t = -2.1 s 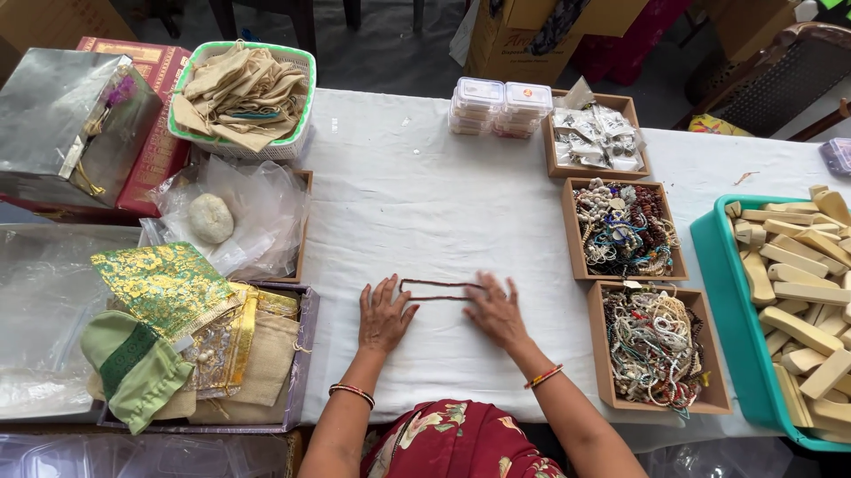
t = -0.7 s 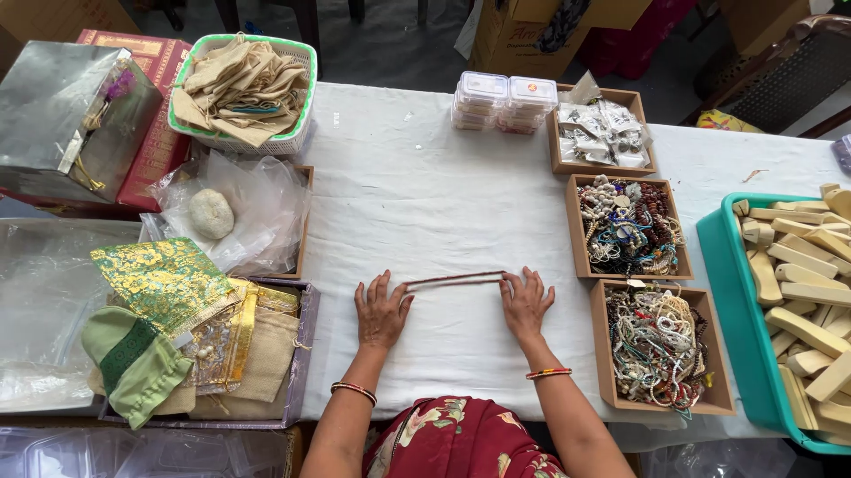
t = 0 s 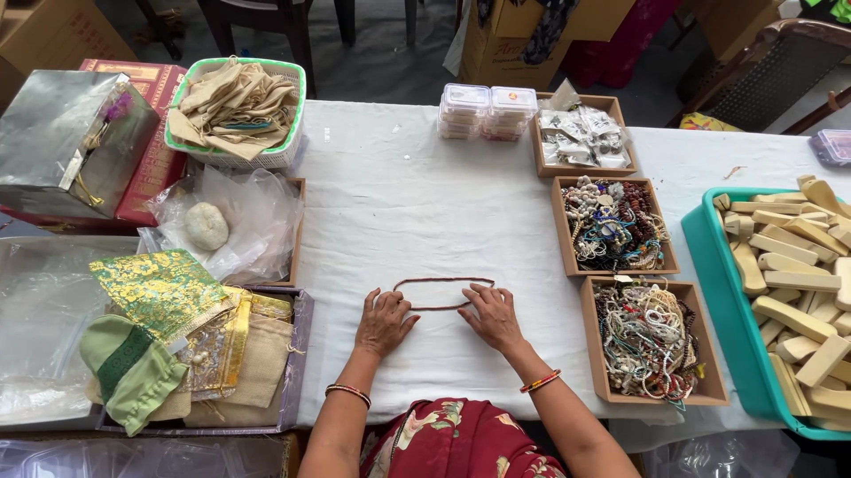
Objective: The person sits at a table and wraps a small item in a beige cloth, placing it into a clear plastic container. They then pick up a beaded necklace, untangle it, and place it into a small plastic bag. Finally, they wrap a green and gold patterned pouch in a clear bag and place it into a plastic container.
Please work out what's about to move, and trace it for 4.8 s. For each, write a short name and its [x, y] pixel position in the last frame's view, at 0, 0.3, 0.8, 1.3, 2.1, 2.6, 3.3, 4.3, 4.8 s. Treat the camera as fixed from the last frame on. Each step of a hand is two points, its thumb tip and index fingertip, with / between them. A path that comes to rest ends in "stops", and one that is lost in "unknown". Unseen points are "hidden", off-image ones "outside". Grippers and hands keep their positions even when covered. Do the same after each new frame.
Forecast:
thin brown bead necklace: [441, 292] [437, 314] [435, 308] [447, 305] [424, 306] [422, 294] [421, 292] [431, 301] [429, 299]
left hand: [418, 317]/[407, 306] [411, 312]/[401, 310] [390, 288]/[388, 286] [405, 300]/[403, 302] [408, 305]/[412, 306] [418, 280]/[429, 290] [417, 290]/[422, 277] [432, 302]/[439, 299] [430, 299]/[431, 296]
right hand: [461, 310]/[465, 294] [470, 308]/[475, 306] [482, 303]/[478, 299] [508, 293]/[506, 283] [426, 314]/[425, 282] [430, 275]/[437, 280] [431, 291]/[433, 287] [438, 304]/[425, 293] [437, 309]/[432, 301]

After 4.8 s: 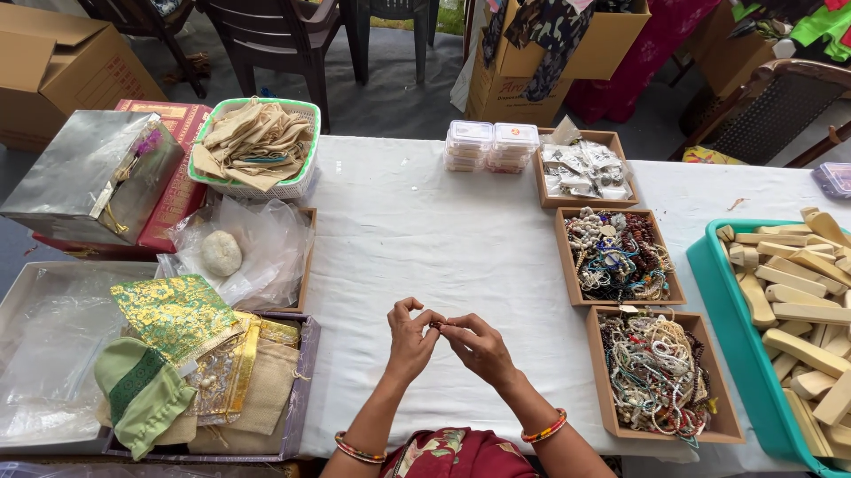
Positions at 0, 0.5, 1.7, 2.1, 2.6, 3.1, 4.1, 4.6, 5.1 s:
thin brown bead necklace: [437, 325] [438, 324] [358, 334] [365, 339] [382, 272] [389, 290] [405, 328] [385, 325] [391, 327]
left hand: [439, 326]/[440, 323] [444, 328]/[448, 320] [352, 324]/[359, 318] [373, 319]/[362, 333] [387, 274]/[379, 265] [384, 280]/[369, 284] [401, 302]/[401, 311] [378, 294]/[370, 299] [380, 310]/[376, 315]
right hand: [445, 336]/[441, 327] [452, 320]/[448, 316] [374, 356]/[362, 347] [435, 262]/[437, 241] [400, 318]/[404, 278] [431, 314]/[432, 309] [436, 338]/[461, 300] [466, 364]/[455, 343] [579, 347]/[575, 345]

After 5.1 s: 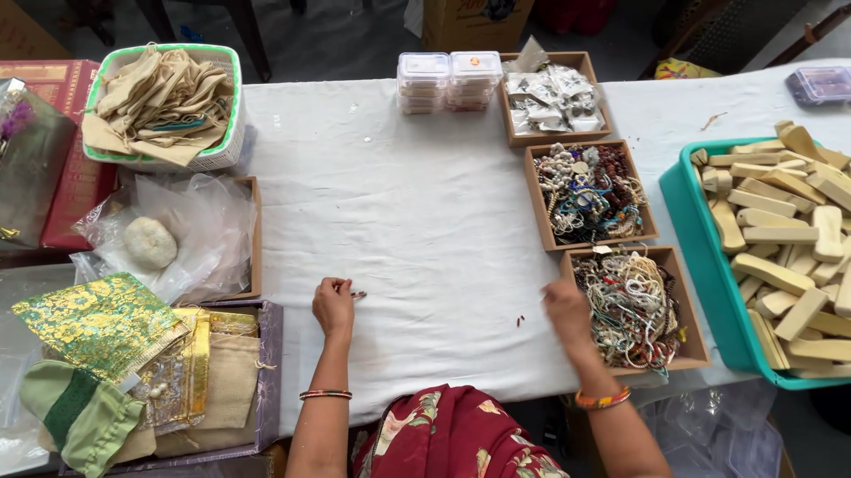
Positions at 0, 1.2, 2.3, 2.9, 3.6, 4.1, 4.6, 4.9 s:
chunky dark red bead necklace: [617, 170] [617, 170] [617, 170] [617, 170] [627, 163] [640, 96] [435, 223] [433, 226]
left hand: [344, 280]/[340, 285] [364, 307]/[358, 286] [407, 302]/[414, 290] [480, 297]/[484, 275] [410, 289]/[402, 270] [412, 293]/[402, 273] [338, 280]/[317, 267] [365, 280]/[351, 259]
right hand: [549, 292]/[545, 291] [569, 208]/[566, 215] [506, 320]/[497, 307] [559, 234]/[550, 235] [644, 154]/[643, 155] [695, 49]/[713, 10] [514, 212]/[528, 201] [418, 272]/[414, 249]

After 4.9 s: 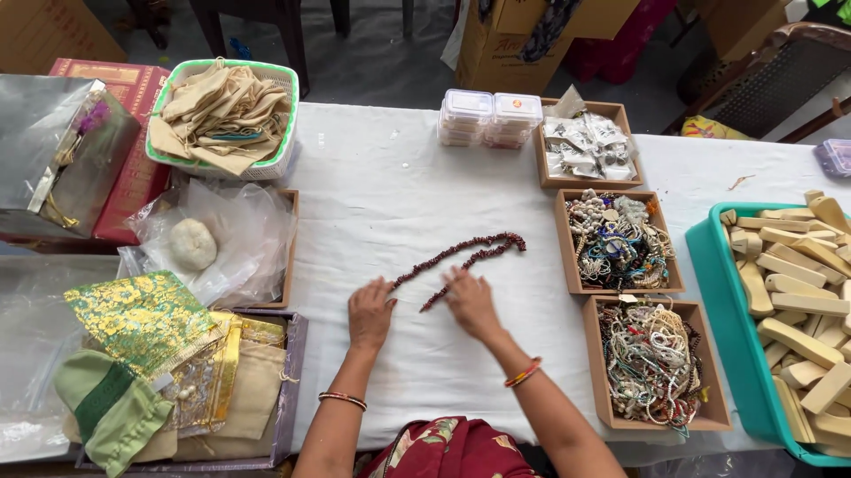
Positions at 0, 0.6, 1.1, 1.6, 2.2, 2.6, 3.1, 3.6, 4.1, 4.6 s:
chunky dark red bead necklace: [465, 252] [469, 253] [477, 259] [480, 260] [488, 263] [499, 262] [501, 271] [492, 305] [482, 312] [474, 310]
left hand: [394, 298]/[384, 276] [358, 282]/[358, 277] [387, 282]/[358, 259] [376, 280]/[345, 261] [382, 292]/[387, 259] [415, 328]/[422, 332] [400, 304]/[413, 291] [401, 287]/[405, 288] [415, 273]/[427, 269] [416, 276]/[425, 276]
right hand: [446, 296]/[445, 273] [555, 315]/[551, 307] [474, 261]/[484, 240] [449, 272]/[466, 241] [440, 298]/[452, 265] [448, 313]/[437, 281] [435, 308]/[444, 269] [421, 312]/[422, 311] [426, 305]/[434, 286] [417, 312]/[443, 264]

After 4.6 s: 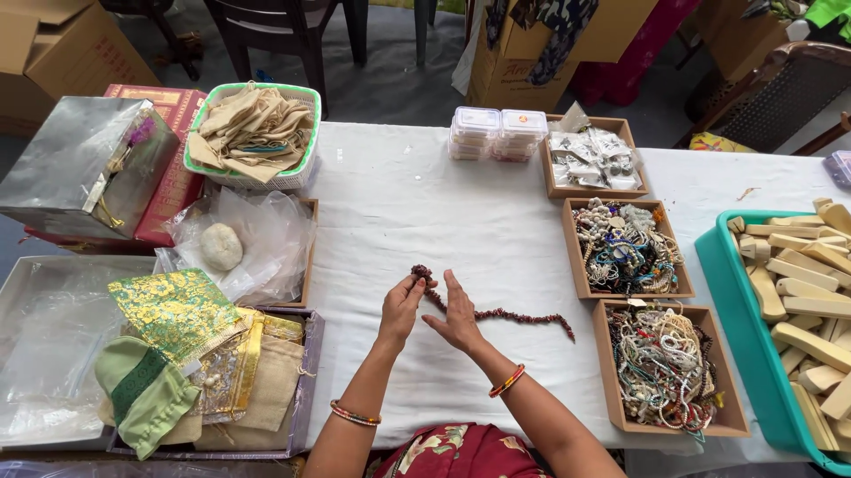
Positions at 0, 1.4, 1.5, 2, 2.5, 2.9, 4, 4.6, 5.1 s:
chunky dark red bead necklace: [479, 315] [445, 333] [447, 336] [454, 333] [463, 323] [445, 325] stops
left hand: [422, 277]/[431, 279] [431, 309]/[440, 322] [429, 307]/[439, 317] [433, 300]/[450, 300] [425, 299]/[432, 310] [425, 281]/[434, 284] [426, 308]/[425, 324] [426, 307]/[430, 319] [428, 298]/[445, 306]
right hand: [424, 316]/[449, 269] [441, 314]/[446, 306] [448, 308]/[452, 303] [439, 321]/[444, 299] [472, 287]/[465, 287] [434, 337]/[440, 328] [436, 327]/[439, 315] [430, 331]/[436, 309] [434, 320]/[446, 309]

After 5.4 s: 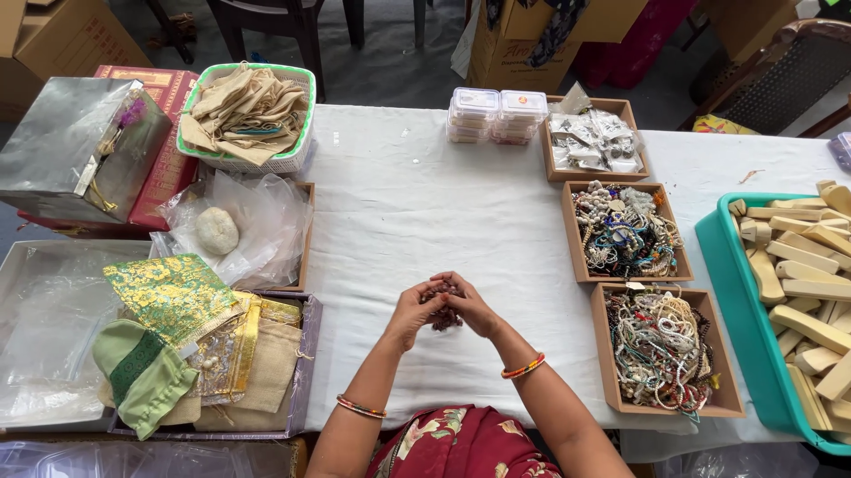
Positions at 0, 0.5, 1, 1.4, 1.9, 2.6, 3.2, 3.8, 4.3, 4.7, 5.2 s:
chunky dark red bead necklace: [443, 307] [447, 297] [437, 299] [435, 304] [441, 305] [446, 314] [457, 320] [449, 313] [444, 296] [425, 282] hidden
small clear plastic bag: hidden hidden hidden hidden hidden hidden [185, 205] [343, 223] [389, 277] [387, 280] [420, 255]
left hand: [445, 293]/[445, 285] [440, 277]/[442, 271] [418, 286]/[425, 279] [418, 282]/[429, 281] [430, 282]/[433, 283] [252, 175]/[219, 168] [198, 203]/[203, 197] [386, 245]/[394, 242] [418, 289]/[433, 271] [407, 285]/[420, 262] [420, 256]/[436, 240]
right hand: [439, 293]/[432, 280] [474, 283]/[446, 284] [451, 282]/[450, 276] [445, 288]/[443, 283] [447, 286]/[437, 287] [456, 291]/[441, 293] [465, 298]/[451, 299] [462, 290]/[446, 290] [455, 281]/[439, 276] [453, 263]/[434, 267] [436, 263]/[435, 258]

